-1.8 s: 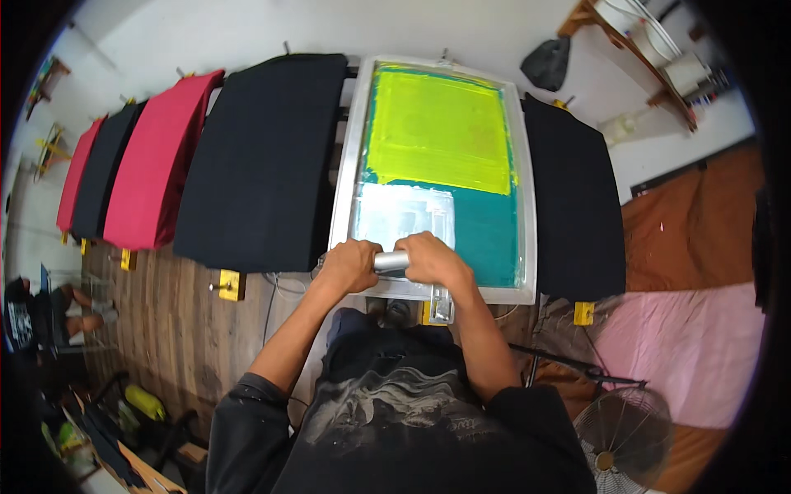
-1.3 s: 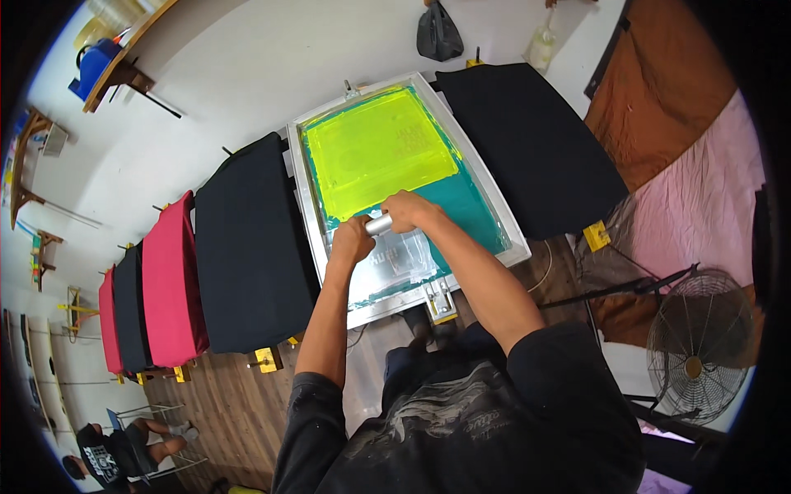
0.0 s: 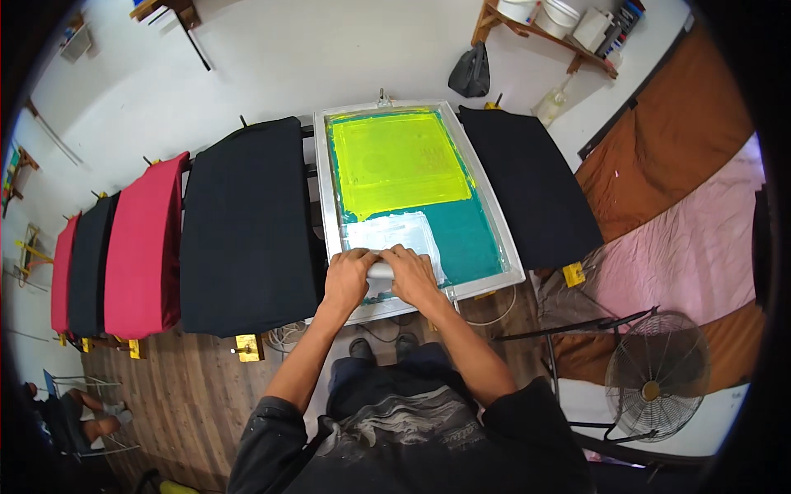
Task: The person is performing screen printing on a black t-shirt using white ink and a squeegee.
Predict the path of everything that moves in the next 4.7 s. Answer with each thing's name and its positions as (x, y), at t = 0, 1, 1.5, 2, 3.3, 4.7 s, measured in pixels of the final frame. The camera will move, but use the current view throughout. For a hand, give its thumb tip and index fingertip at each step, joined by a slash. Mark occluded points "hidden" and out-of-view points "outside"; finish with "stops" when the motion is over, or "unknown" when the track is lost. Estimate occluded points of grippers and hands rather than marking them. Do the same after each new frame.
silver metal squeegee: (381, 268) (399, 292) (393, 261) (392, 254) (389, 248) (385, 248)
left hand: (363, 272)/(375, 259) (379, 299)/(396, 276) (375, 267)/(390, 251) (375, 263)/(388, 246) (372, 261)/(379, 248) (369, 260)/(378, 244)
right hand: (399, 279)/(385, 258) (416, 290)/(405, 274) (411, 260)/(402, 251) (412, 257)/(400, 246) (410, 252)/(396, 242) (408, 252)/(395, 240)

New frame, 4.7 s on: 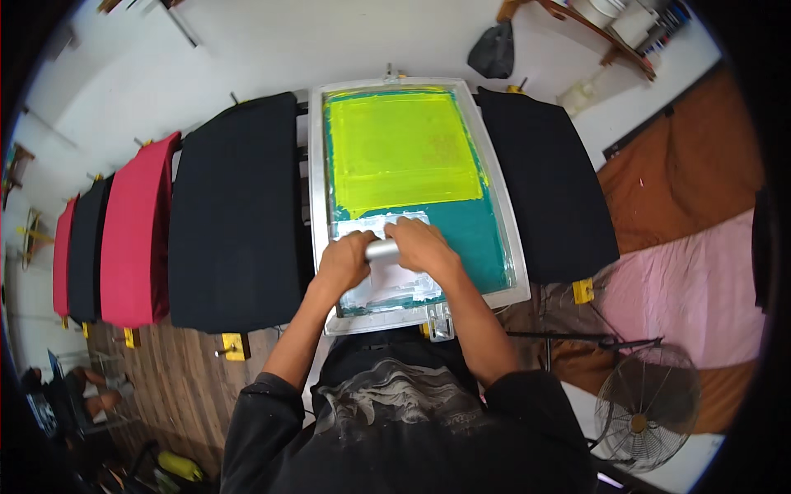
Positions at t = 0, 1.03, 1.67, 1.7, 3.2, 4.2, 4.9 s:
silver metal squeegee: (382, 249) (389, 248) (382, 241) (382, 240) (392, 254) (401, 267) (387, 276)
left hand: (363, 262)/(374, 245) (368, 256)/(381, 243) (363, 251)/(372, 240) (362, 251)/(372, 240) (370, 265)/(382, 249) (378, 275)/(391, 260) (366, 283)/(378, 265)
right hand: (407, 255)/(394, 241) (410, 255)/(399, 240) (403, 246)/(392, 234) (403, 247)/(392, 235) (415, 258)/(401, 246) (420, 271)/(407, 257) (409, 278)/(395, 261)

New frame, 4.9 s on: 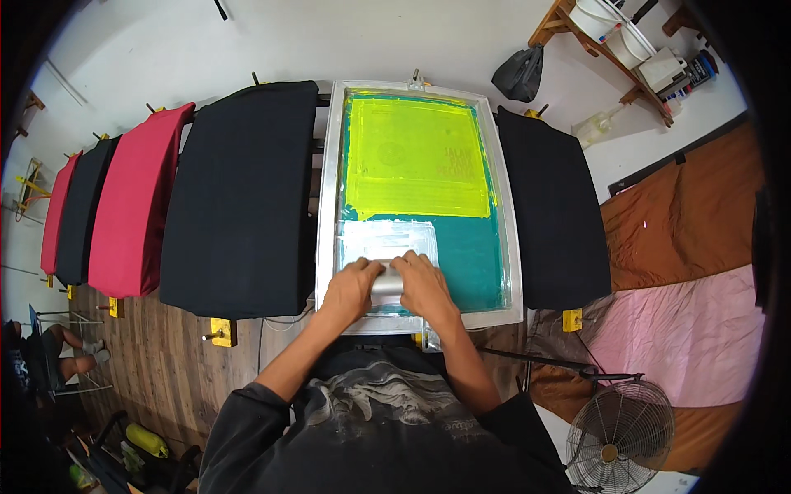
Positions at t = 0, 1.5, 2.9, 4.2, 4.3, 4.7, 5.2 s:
silver metal squeegee: (387, 283) (392, 310) (396, 301) (392, 301) (394, 306) (393, 293) (395, 290)
left hand: (365, 287)/(380, 271) (366, 319)/(384, 296) (374, 309)/(390, 287) (369, 308)/(387, 284) (370, 313)/(389, 289) (369, 302)/(387, 280) (370, 299)/(387, 279)
right hand: (408, 288)/(397, 268) (411, 318)/(400, 294) (416, 311)/(405, 286) (413, 308)/(401, 282) (414, 313)/(402, 289) (414, 304)/(401, 278) (415, 301)/(403, 276)

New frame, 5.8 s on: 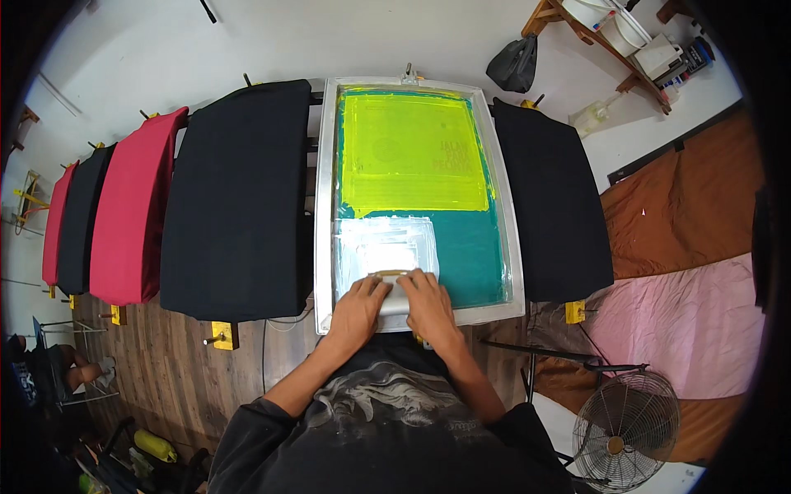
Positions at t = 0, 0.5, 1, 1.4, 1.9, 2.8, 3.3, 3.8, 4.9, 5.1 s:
silver metal squeegee: (394, 295) (394, 297) (395, 299) (395, 301) (396, 302) (393, 234) (396, 294) stops
left hand: (371, 307)/(387, 284) (370, 312)/(388, 285) (372, 312)/(388, 289) (369, 315)/(388, 291) (371, 314)/(389, 291) (370, 243)/(381, 231) (375, 298)/(386, 285) (381, 314)/(389, 289) stops
right hand: (412, 306)/(402, 283) (413, 309)/(403, 285) (415, 313)/(403, 287) (417, 316)/(403, 290) (414, 314)/(404, 291) (412, 245)/(401, 232) (417, 299)/(404, 283) (437, 335)/(453, 317) (441, 337)/(423, 346) (440, 337)/(424, 346)

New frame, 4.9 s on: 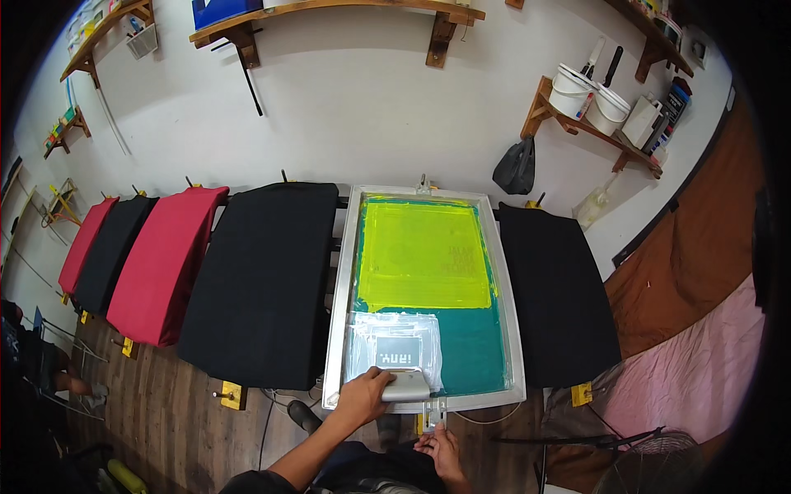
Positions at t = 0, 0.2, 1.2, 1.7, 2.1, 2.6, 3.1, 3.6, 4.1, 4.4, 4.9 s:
silver metal squeegee: (400, 385) (399, 386) (402, 387) (403, 387) (403, 387) (403, 384) (403, 386) (400, 386) (386, 343) (391, 378) (409, 338)
left hand: (382, 400)/(391, 377) (381, 401)/(391, 378) (384, 402)/(391, 378) (385, 402)/(392, 378) (382, 402)/(391, 378) (383, 397)/(392, 375) (380, 393)/(391, 378) (380, 385)/(392, 374) (368, 350)/(378, 339) (372, 381)/(380, 370) (390, 346)/(398, 338)
right hand: (442, 424)/(425, 433) (442, 424)/(425, 434) (440, 423)/(429, 433) (440, 423)/(429, 433) (440, 423)/(429, 433) (441, 422)/(429, 431) (430, 438)/(438, 441) (418, 392)/(407, 378) (404, 351)/(395, 341) (407, 381)/(399, 371) (427, 346)/(418, 336)

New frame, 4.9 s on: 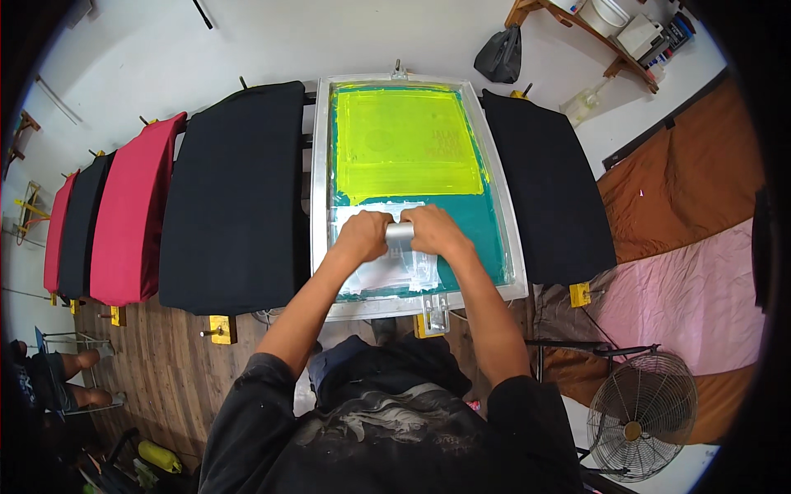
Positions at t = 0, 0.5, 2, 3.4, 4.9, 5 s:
silver metal squeegee: (399, 232) (395, 234) (388, 248) (390, 282) (393, 285) (393, 274)
left hand: (379, 242)/(387, 233) (378, 254)/(382, 241) (365, 257)/(381, 240) (366, 292)/(383, 266) (370, 300)/(386, 269) (370, 290)/(385, 259)
right hand: (419, 240)/(408, 229) (416, 247)/(404, 238) (411, 252)/(396, 237) (412, 291)/(396, 267) (418, 298)/(398, 269) (415, 292)/(398, 260)

